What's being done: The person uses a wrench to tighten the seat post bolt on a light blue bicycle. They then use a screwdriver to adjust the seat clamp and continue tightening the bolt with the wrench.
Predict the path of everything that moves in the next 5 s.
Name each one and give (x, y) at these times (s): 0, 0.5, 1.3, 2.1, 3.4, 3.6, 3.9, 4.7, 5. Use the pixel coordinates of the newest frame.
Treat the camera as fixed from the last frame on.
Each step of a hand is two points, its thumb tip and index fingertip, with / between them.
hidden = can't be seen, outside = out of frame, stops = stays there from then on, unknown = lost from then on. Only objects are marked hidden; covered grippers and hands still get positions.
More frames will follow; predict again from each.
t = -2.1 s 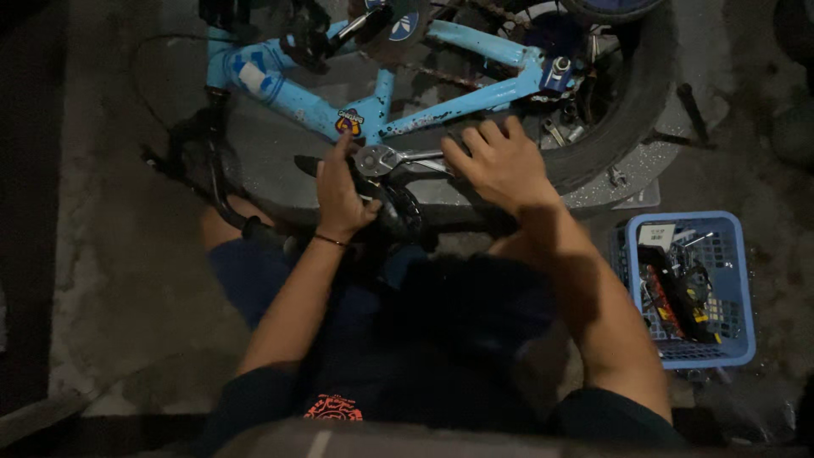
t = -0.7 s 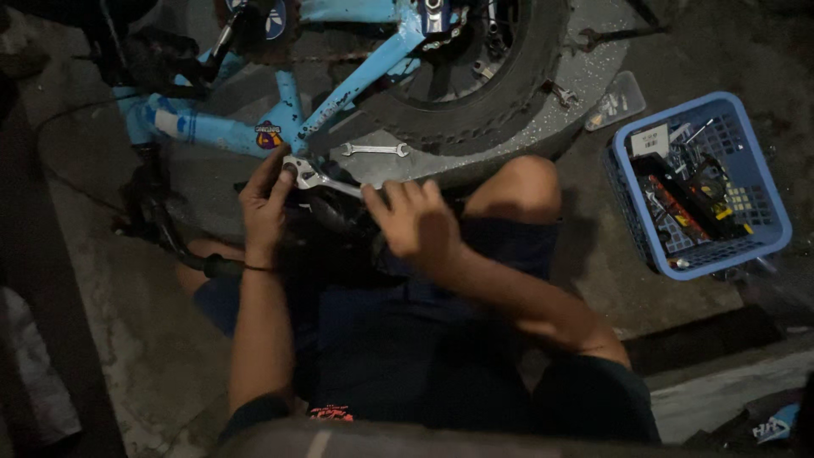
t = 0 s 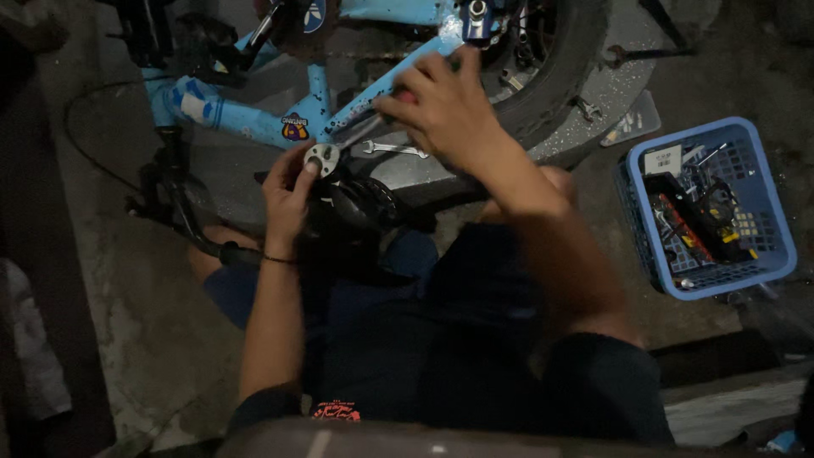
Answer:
ratchet wrench with red and black handle: (379, 118) (381, 205) (361, 94) (366, 92) (354, 89) stops
small silver open-end wrench: (396, 149) (396, 149) (396, 149) (400, 156) (368, 156) (385, 166) (392, 160) (384, 168) (383, 168)
left hand: (314, 164)/(311, 143) (314, 163)/(316, 143) (310, 164)/(308, 139) (315, 168)/(330, 135) (332, 149)/(324, 145) (332, 149)/(324, 145) (333, 148)/(324, 142) (312, 135)/(320, 133) (312, 136)/(322, 134)
right hand: (396, 120)/(382, 104) (399, 227)/(394, 210) (397, 151)/(389, 154) (412, 165)/(411, 155) (366, 151)/(364, 149) (390, 160)/(381, 157) (410, 173)/(397, 161) (387, 172)/(384, 164) (387, 170)/(381, 162)

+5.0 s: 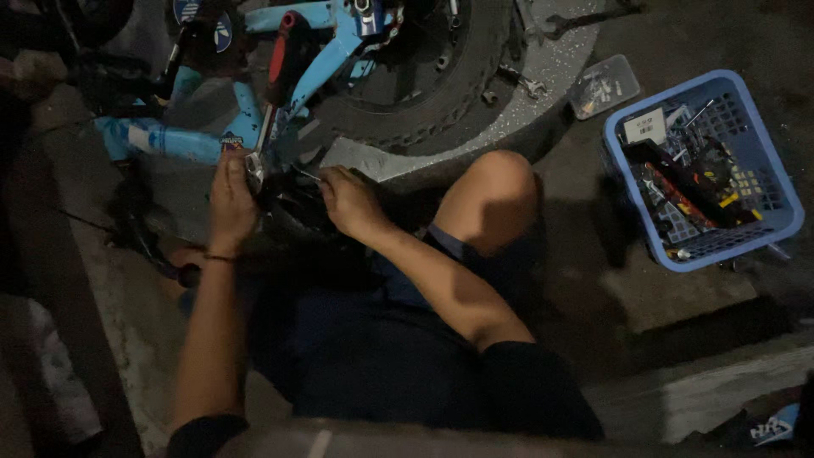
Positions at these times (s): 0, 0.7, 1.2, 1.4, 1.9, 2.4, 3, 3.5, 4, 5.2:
ratchet wrench with red and black handle: (272, 99) (264, 88) (297, 147) (290, 114) (284, 85) (284, 86) (291, 90) (288, 91) (282, 86) (281, 79)
small silver open-end wrench: (317, 179) (321, 157) (340, 220) (345, 188) (327, 166) (327, 167) (311, 160) (327, 162) (327, 168) (321, 158)
left hand: (234, 158)/(251, 153) (230, 156)/(249, 159) (251, 206)/(268, 205) (237, 181)/(251, 173) (235, 152)/(257, 149) (234, 153)/(254, 148) (243, 155)/(262, 152) (240, 156)/(261, 152) (238, 155)/(261, 152) (249, 149)/(257, 132)
right hand: (322, 181)/(317, 173) (329, 144)/(330, 143) (351, 220)/(343, 215) (351, 186)/(352, 182) (323, 167)/(322, 158) (325, 169)/(324, 159) (314, 161)/(312, 153) (335, 164)/(333, 160) (328, 172)/(326, 163) (324, 156)/(324, 154)

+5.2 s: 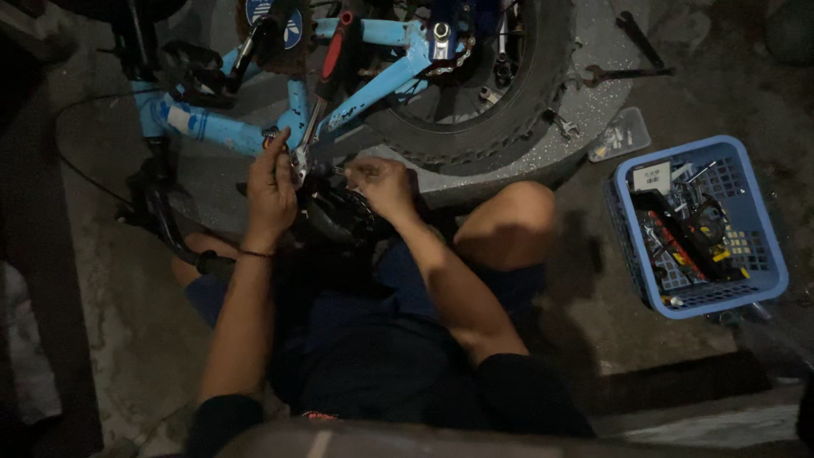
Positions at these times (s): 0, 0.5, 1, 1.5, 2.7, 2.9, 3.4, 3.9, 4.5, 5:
ratchet wrench with red and black handle: (322, 95) (326, 106) (332, 109) (334, 100) (325, 104) (326, 101) (323, 105) (336, 112) (373, 166) (371, 216)
small silver open-end wrench: (346, 172) (354, 174) (356, 142) (354, 168) (364, 178) (363, 175) (350, 175) hidden hidden (349, 175)
left hand: (284, 156)/(293, 141) (318, 146)/(317, 132) (316, 152)/(318, 138) (283, 188)/(279, 167) (322, 96)/(309, 68) (338, 82)/(318, 49) (338, 81)/(335, 39) (361, 87)/(337, 41) (417, 162)/(423, 134) (426, 267)/(427, 247)
right hand: (350, 171)/(349, 169) (366, 158)/(372, 178) (372, 132)/(372, 149) (366, 141)/(375, 138) (372, 179)/(372, 176) (357, 178)/(358, 168) (348, 180)/(350, 173) (354, 182)/(361, 180) (359, 170)/(360, 141) (353, 180)/(354, 171)

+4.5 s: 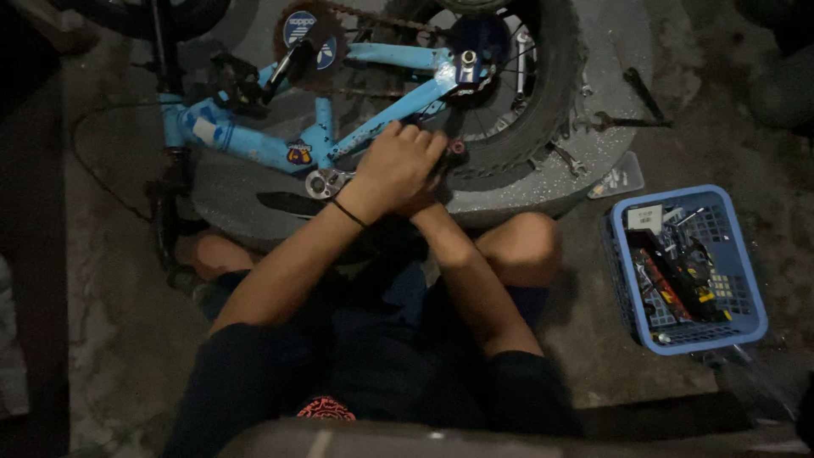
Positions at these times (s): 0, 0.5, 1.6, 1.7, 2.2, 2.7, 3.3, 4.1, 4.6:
ratchet wrench with red and black handle: (387, 167) (381, 213) (349, 107) (349, 108) (366, 131) (387, 185) (386, 164) (353, 107) (365, 125)
left hand: (432, 163)/(440, 137) (434, 260)/(436, 242) (381, 73)/(362, 42) (393, 77)/(366, 47) (423, 94)/(408, 78) (455, 209)/(446, 176) (446, 169)/(447, 150) (387, 54)/(367, 45) (416, 93)/(406, 71)
right hand: (370, 172)/(373, 145) (365, 180)/(367, 171) (373, 180)/(379, 179) (375, 184)/(382, 181) (367, 192)/(368, 172) (379, 188)/(363, 163) (385, 162)/(392, 141) (381, 184)/(383, 181) (375, 191)/(374, 177)

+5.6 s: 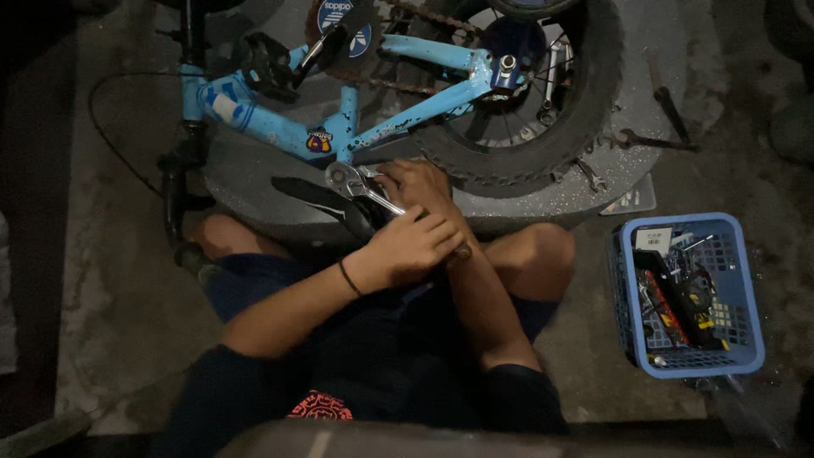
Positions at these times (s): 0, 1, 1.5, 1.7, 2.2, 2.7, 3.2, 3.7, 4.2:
ratchet wrench with red and black handle: (398, 211) (397, 210) (407, 180) (406, 151) (425, 137) (418, 163) (407, 193) (395, 114) (366, 99)
small silver open-end wrench: (375, 173) (375, 173) (399, 171) (410, 170) (439, 168) (439, 168) (439, 168) (433, 169) (429, 170)
left hand: (440, 256)/(464, 235) (454, 260)/(462, 233) (469, 201)/(477, 173) (468, 154)/(469, 121) (367, 175)/(354, 142) (342, 180)/(338, 147) (341, 177)/(333, 144) (366, 148)/(361, 137) (348, 127)/(348, 132)
right hand: (379, 178)/(382, 169) (377, 176)/(377, 166) (432, 157)/(450, 158) (434, 167)/(454, 149) (443, 140)/(446, 110) (416, 177)/(426, 151) (407, 212)/(422, 191) (410, 124)/(418, 100) (442, 188)/(449, 187)

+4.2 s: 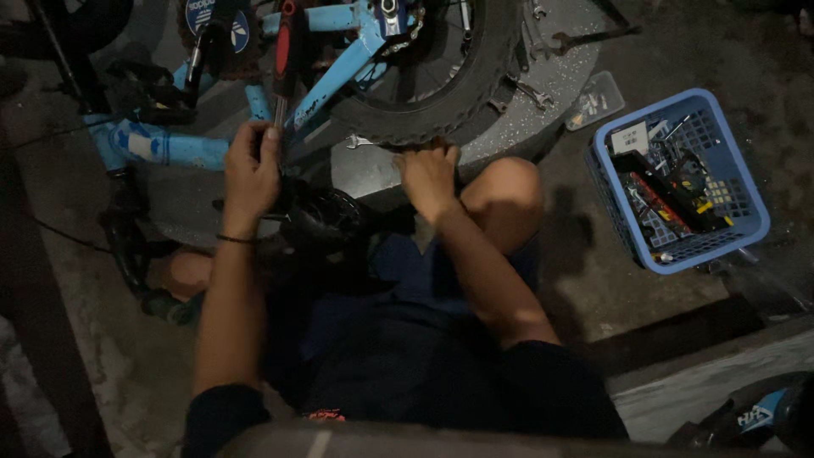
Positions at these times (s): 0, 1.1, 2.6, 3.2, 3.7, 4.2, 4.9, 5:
ratchet wrench with red and black handle: (281, 92) (256, 89) (259, 87) (261, 87) (255, 88) (251, 90) (294, 108) (302, 112)
small silver open-end wrench: (378, 145) (326, 185) (324, 181) (317, 178) (312, 179) (313, 173) hidden hidden
left hand: (271, 127)/(277, 132) (257, 97)/(259, 95) (260, 100)/(258, 93) (264, 103)/(261, 95) (255, 100)/(257, 95) (253, 103)/(253, 97) (293, 122)/(291, 100) (299, 126)/(299, 107)
right hand: (397, 159)/(404, 156) (336, 194)/(331, 180) (328, 185)/(321, 183) (319, 180)/(321, 179) (311, 181)/(310, 178) (324, 186)/(316, 182) (325, 177)/(332, 181) (330, 180)/(338, 183)

